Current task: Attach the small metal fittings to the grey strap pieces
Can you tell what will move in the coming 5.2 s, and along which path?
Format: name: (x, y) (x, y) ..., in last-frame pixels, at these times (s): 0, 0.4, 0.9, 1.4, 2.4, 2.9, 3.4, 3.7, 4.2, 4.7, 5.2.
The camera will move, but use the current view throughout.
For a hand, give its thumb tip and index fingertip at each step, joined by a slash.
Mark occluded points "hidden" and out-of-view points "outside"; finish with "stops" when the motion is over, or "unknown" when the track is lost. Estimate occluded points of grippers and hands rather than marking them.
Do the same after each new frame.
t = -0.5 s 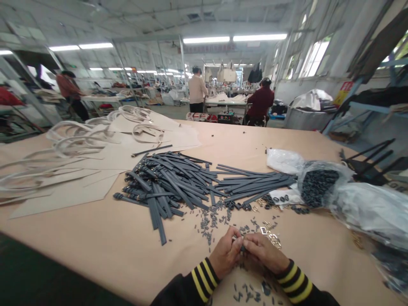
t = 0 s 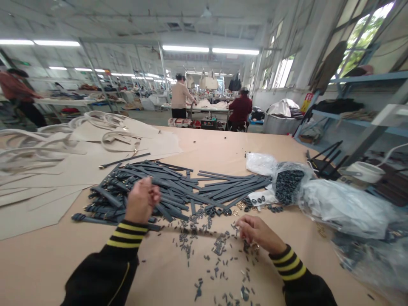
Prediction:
grey strap piece: hidden (235, 204) (226, 208) (249, 246) (254, 249) (259, 214) (256, 228) (248, 236) (250, 249) (218, 237) (218, 237)
left hand: (156, 186)/(156, 189) (204, 219)/(206, 222) (210, 226)/(211, 223) (207, 222)/(208, 235) (209, 222)/(208, 234) (211, 225)/(215, 226) (215, 230)/(214, 236) (217, 231)/(215, 236) (214, 227)/(213, 230) (216, 234)/(219, 234) (216, 232)/(213, 233)
right hand: (237, 224)/(237, 233) (236, 205)/(232, 205) (230, 210)/(226, 214) (224, 235)/(220, 237) (227, 233)/(225, 239) (258, 205)/(259, 202) (260, 224)/(258, 224) (240, 241)/(239, 246) (218, 237)/(217, 245) (219, 234)/(220, 241) (218, 233)/(217, 236)

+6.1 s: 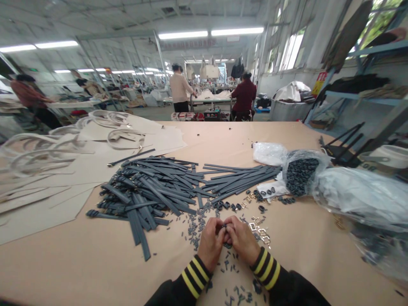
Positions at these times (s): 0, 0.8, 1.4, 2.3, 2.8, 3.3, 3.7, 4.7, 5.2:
grey strap piece: (226, 229) (230, 215) (232, 210) (281, 248) (280, 250) (291, 260) (269, 245) (250, 201) (246, 201)
dark grey keeper loop: hidden (218, 209) (222, 213) (230, 229) (231, 231) hidden hidden hidden hidden
left hand: (223, 229)/(224, 227) (211, 212)/(218, 205) (223, 212)/(222, 214) (229, 229)/(225, 229) (230, 231)/(226, 230) (228, 225)/(226, 229) (222, 219)/(219, 225) (228, 205)/(229, 207) (231, 204)/(232, 206)
right hand: (229, 226)/(224, 226) (235, 218)/(231, 216) (236, 214)/(234, 222) (239, 231)/(245, 241) (235, 231)/(239, 242) (227, 228)/(227, 233) (243, 233)/(244, 239) (253, 205)/(252, 212) (250, 207)/(249, 214)

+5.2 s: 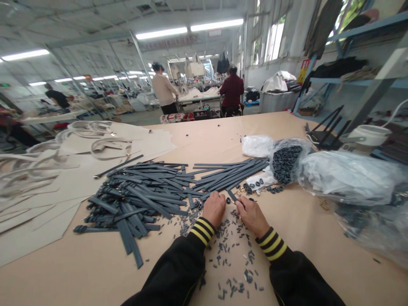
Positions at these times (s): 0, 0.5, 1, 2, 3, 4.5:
grey strap piece: (233, 196) (236, 202) (227, 209) (226, 214) (222, 209) (256, 233)
small gold metal fitting: (221, 207) (221, 213) (222, 220) (219, 222) (219, 218) (212, 218)
left hand: (221, 201)/(222, 202) (222, 201)/(222, 207) (222, 214)/(224, 215) (217, 216)/(218, 225) (217, 216)/(219, 222) (212, 217)/(212, 214)
right hand: (238, 202)/(237, 209) (232, 205)/(233, 208) (224, 213)/(225, 221) (221, 223)/(226, 230) (226, 212)/(226, 216) (224, 222)/(223, 225)

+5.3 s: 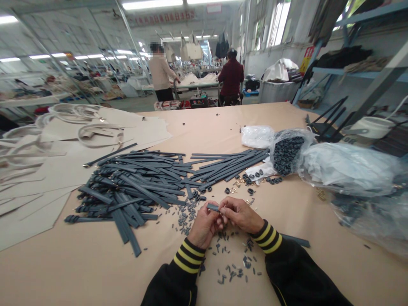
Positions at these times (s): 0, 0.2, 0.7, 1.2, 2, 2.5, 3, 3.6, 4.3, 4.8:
grey strap piece: (257, 225) (258, 226) (255, 227) (257, 226) (213, 210) (216, 215) (220, 220) (259, 225) (257, 217) (245, 213)
left hand: (222, 208)/(218, 209) (221, 209)/(219, 208) (214, 204)/(216, 207) (219, 208)/(220, 210) (217, 210)/(219, 213) unknown

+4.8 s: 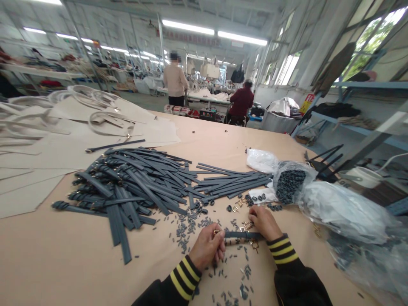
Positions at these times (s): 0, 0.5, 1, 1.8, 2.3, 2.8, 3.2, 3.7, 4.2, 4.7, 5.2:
grey strap piece: (250, 235) (248, 224) (247, 223) (245, 218) (246, 218) (255, 236) (253, 235) (262, 251) (261, 252) (229, 239) (227, 237)
dark grey keeper loop: (250, 214) (233, 227) (227, 228) (227, 229) (228, 229) (231, 234) (231, 236) (231, 239) (230, 238) stops
right hand: (251, 216)/(250, 216) (235, 228)/(232, 225) (228, 229)/(228, 227) (223, 230)/(220, 230) (230, 223)/(225, 222) (233, 234)/(236, 241) (245, 233)/(248, 233) (235, 241)/(240, 247) (229, 239)/(237, 248) (232, 241)/(238, 253) (229, 240)/(237, 251)

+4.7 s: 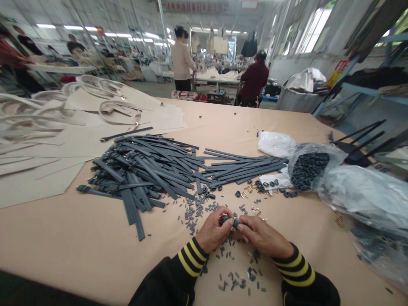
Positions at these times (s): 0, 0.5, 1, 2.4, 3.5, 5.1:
dark grey keeper loop: (236, 224) (234, 223) (233, 229) (231, 222) (228, 220) hidden
left hand: (235, 221)/(233, 222) (232, 219)/(229, 219) (232, 221)/(227, 223) (230, 215)/(227, 219) (225, 212)/(224, 217) (230, 227)/(240, 221)
right hand: (239, 226)/(245, 238) (236, 225)/(244, 236) (235, 230)/(241, 240) (230, 225)/(236, 237) (226, 227)/(233, 235) (237, 225)/(237, 232)

